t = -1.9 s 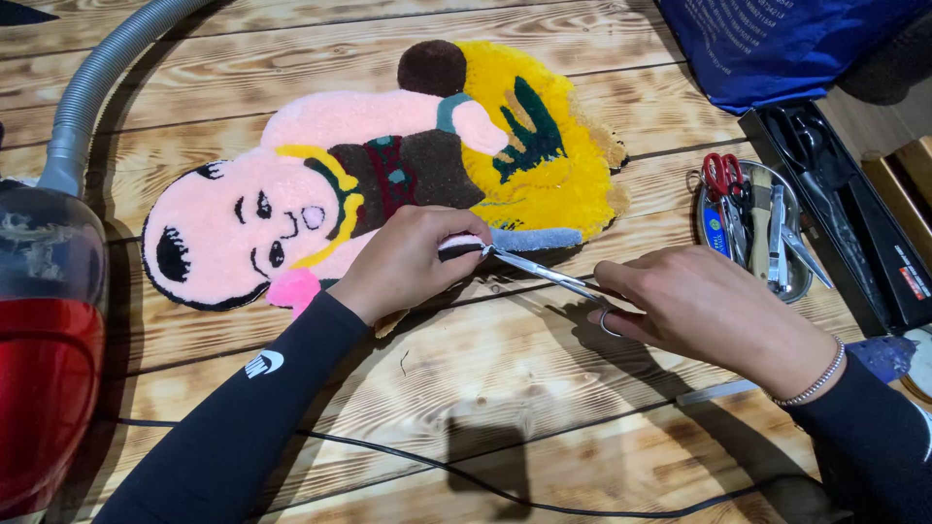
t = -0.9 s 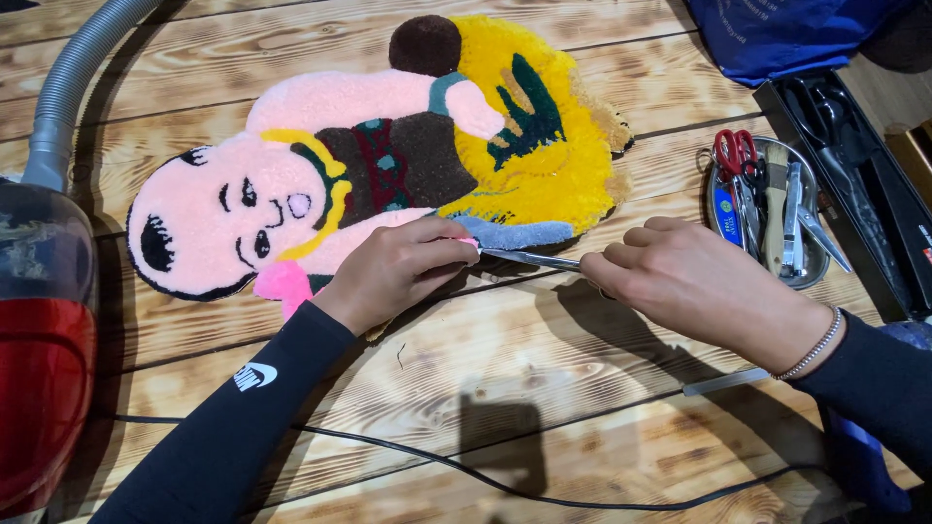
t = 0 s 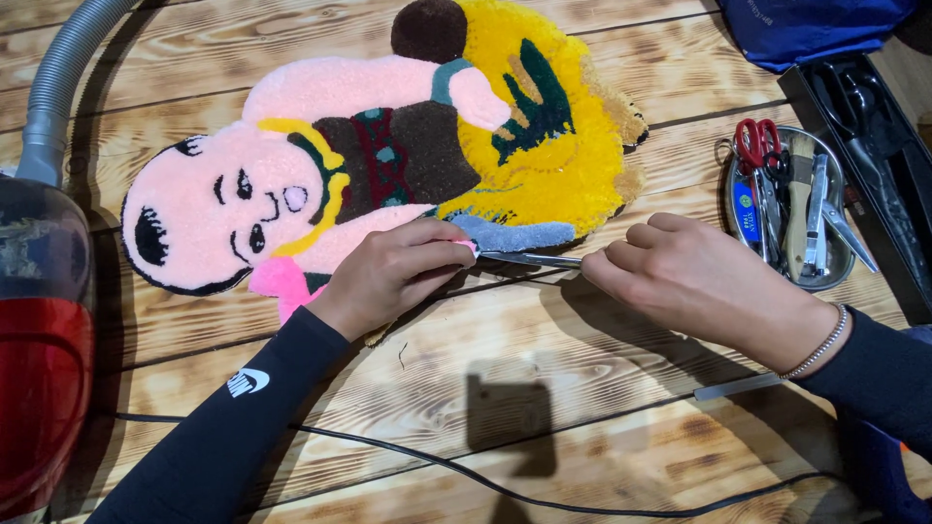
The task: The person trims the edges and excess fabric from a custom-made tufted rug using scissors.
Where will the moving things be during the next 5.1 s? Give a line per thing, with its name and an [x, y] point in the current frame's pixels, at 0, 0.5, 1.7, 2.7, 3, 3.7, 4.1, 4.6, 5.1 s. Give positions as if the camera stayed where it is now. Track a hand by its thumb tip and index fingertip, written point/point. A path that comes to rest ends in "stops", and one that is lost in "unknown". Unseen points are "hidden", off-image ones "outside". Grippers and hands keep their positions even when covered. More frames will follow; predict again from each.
long silver scissors: [556, 262] [552, 268] [547, 273] stops
left hand: [457, 276]/[466, 259] [455, 284]/[464, 268] [455, 288]/[462, 275] stops
right hand: [631, 290]/[613, 270] [622, 290]/[599, 270] [612, 295]/[595, 278] [607, 300]/[595, 286] [605, 295]/[597, 279] [607, 296]/[592, 275] [606, 296]/[587, 276] [600, 293]/[588, 276] [600, 286]/[583, 271]

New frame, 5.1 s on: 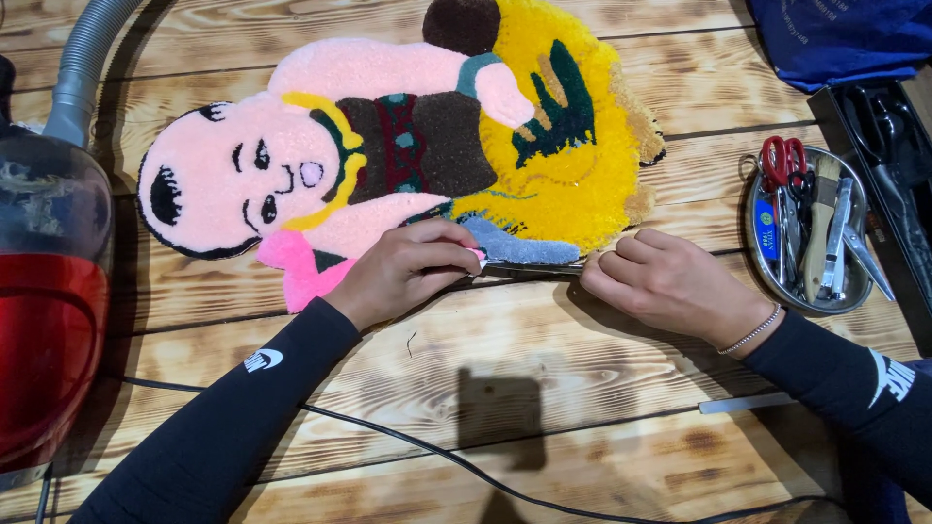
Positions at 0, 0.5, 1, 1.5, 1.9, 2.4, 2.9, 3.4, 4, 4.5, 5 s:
tufted rug of a child: [422, 151] [420, 152] [419, 153] [420, 152] [418, 152] [418, 171] [445, 215] [445, 215] [445, 215] [445, 215] [441, 225]
long silver scissors: [556, 269] [555, 268] [555, 268] [555, 274] [564, 292] [587, 306] [575, 270] [559, 285] [554, 294] [567, 294] [562, 295]
left hand: [467, 280]/[474, 268] [467, 281]/[473, 269] [464, 280]/[473, 271] [467, 283]/[476, 271] [466, 300]/[477, 292] [475, 339]/[477, 333] [442, 308]/[441, 303] [393, 348]/[393, 329] [428, 330]/[426, 318] [451, 207]/[448, 160] [492, 328]/[510, 301]
right hand: [614, 286]/[597, 269] [612, 284]/[598, 267] [613, 286]/[599, 270] [611, 288]/[595, 273] [608, 315]/[611, 290] [605, 361]/[630, 330] [582, 323]/[604, 309] [574, 338]/[597, 326] [565, 345]/[593, 334] [571, 342]/[599, 332] [586, 342]/[594, 323]

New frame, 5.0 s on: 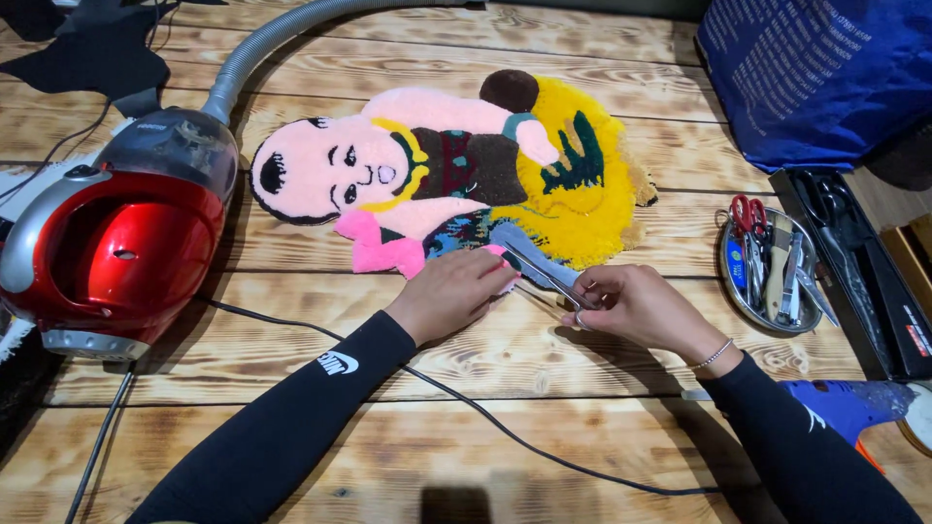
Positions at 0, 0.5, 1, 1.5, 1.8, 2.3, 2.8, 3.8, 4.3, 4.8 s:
tufted rug of a child: [469, 175] [462, 158] [461, 137] [463, 136] [465, 121] stops
long silver scissors: [553, 281] [568, 266] [563, 274] [559, 277] [553, 273] stops
left hand: [492, 304]/[510, 281] [504, 232]/[522, 198] [512, 225]/[529, 212] [507, 232]/[521, 227] [508, 241]/[528, 220] [501, 241]/[516, 232] [497, 248]/[509, 236] [497, 270]/[509, 254] [495, 270]/[506, 253] [492, 262]/[502, 249]
right hand: [570, 322]/[578, 309] [580, 313]/[590, 289] [580, 324]/[593, 296] [575, 326]/[585, 296] [570, 318]/[584, 292] [573, 316]/[583, 288] [577, 319]/[582, 294] [612, 285]/[605, 263] [604, 289]/[594, 267] [596, 289]/[587, 270]

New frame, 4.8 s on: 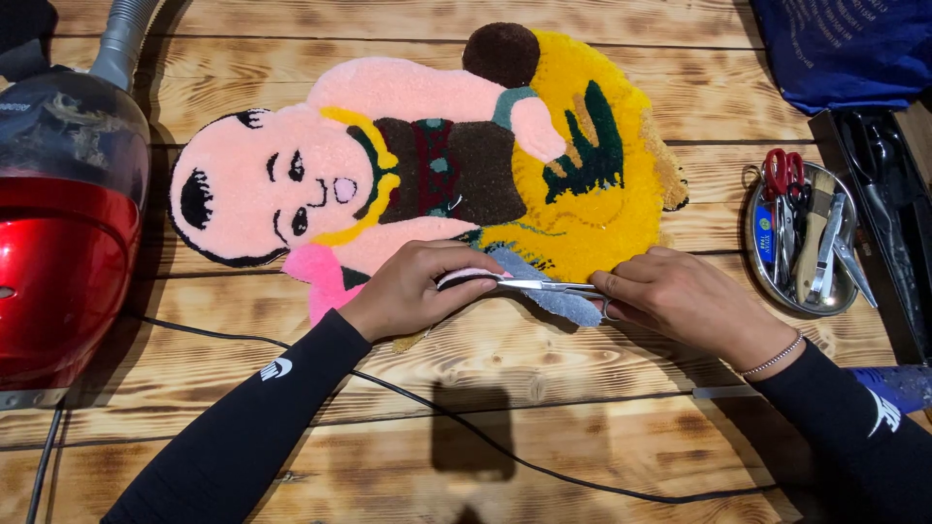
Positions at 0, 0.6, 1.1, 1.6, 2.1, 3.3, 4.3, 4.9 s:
long silver scissors: [558, 287] [555, 288] [554, 290] [557, 297] [568, 289] [564, 255] stops
left hand: [490, 291]/[501, 272] [486, 286]/[494, 277] [486, 291]/[494, 277] [490, 308]/[493, 286] [477, 309]/[494, 292] [464, 300]/[483, 286] stops
right hand: [609, 309]/[598, 284] [603, 315]/[597, 291] [603, 317]/[597, 293] [607, 319]/[595, 294] [631, 301]/[607, 274] [641, 235]/[602, 217] [633, 219]/[589, 204] [637, 228]/[591, 211]

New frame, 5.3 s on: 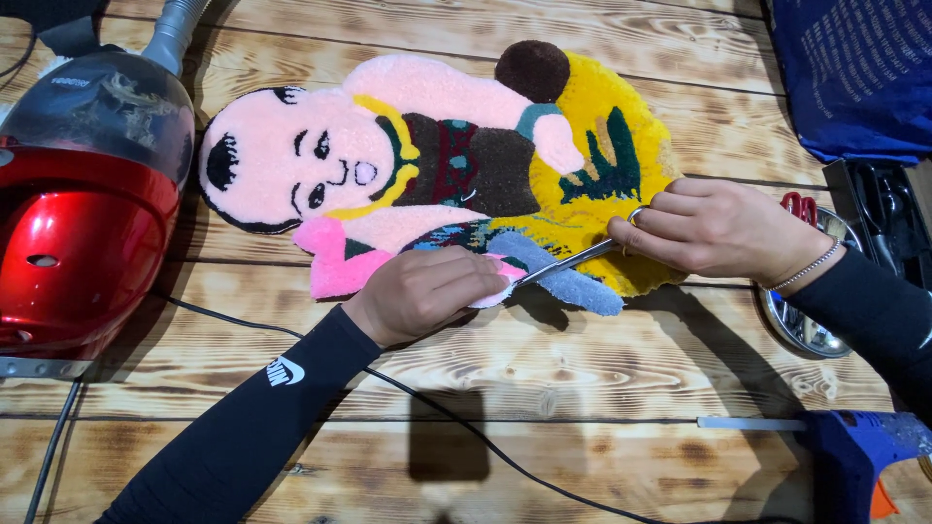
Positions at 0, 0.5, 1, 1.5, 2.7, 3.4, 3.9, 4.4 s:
left hand: [487, 297]/[501, 279] [487, 297]/[501, 281] [484, 303]/[498, 281] [487, 293]/[509, 278] [484, 294]/[505, 280] [486, 290]/[518, 274] [488, 296]/[500, 261] [489, 284]/[495, 253]
right hand: [658, 246]/[607, 221] [657, 249]/[607, 223] [628, 273]/[616, 242] [629, 262]/[613, 229] [663, 245]/[622, 221] [664, 244]/[625, 220] [658, 247]/[625, 223] [650, 245]/[616, 222]

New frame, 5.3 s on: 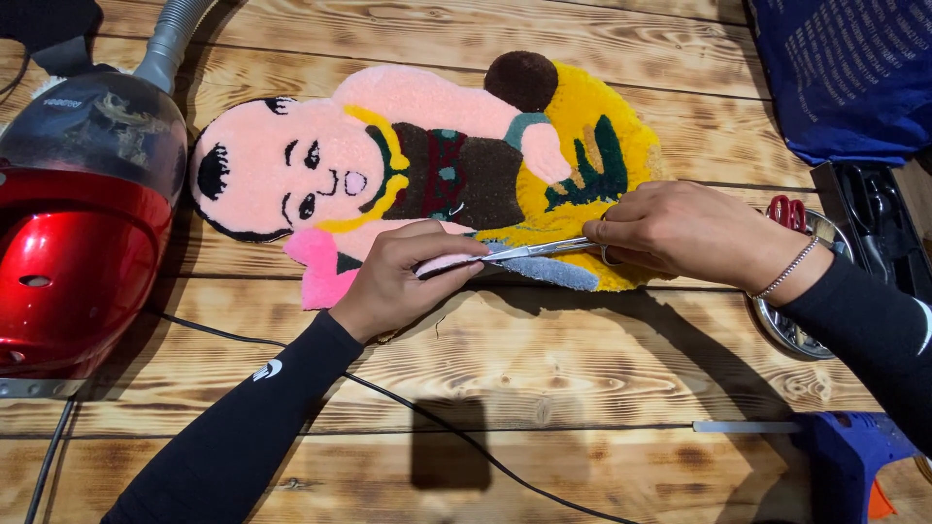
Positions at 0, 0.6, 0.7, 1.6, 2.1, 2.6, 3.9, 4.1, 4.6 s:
left hand: [475, 275]/[481, 250] [477, 274]/[480, 252] [477, 273]/[480, 252] [476, 274]/[480, 255] [477, 275]/[482, 255] [478, 277]/[483, 257] [479, 287]/[481, 264] [479, 290]/[484, 264] [481, 302]/[498, 271]
right hand: [617, 256]/[584, 229] [613, 271]/[583, 244] [610, 272]/[583, 243] [605, 277]/[582, 257] [610, 280]/[578, 257] [612, 281]/[584, 263] [632, 231]/[593, 215] stops

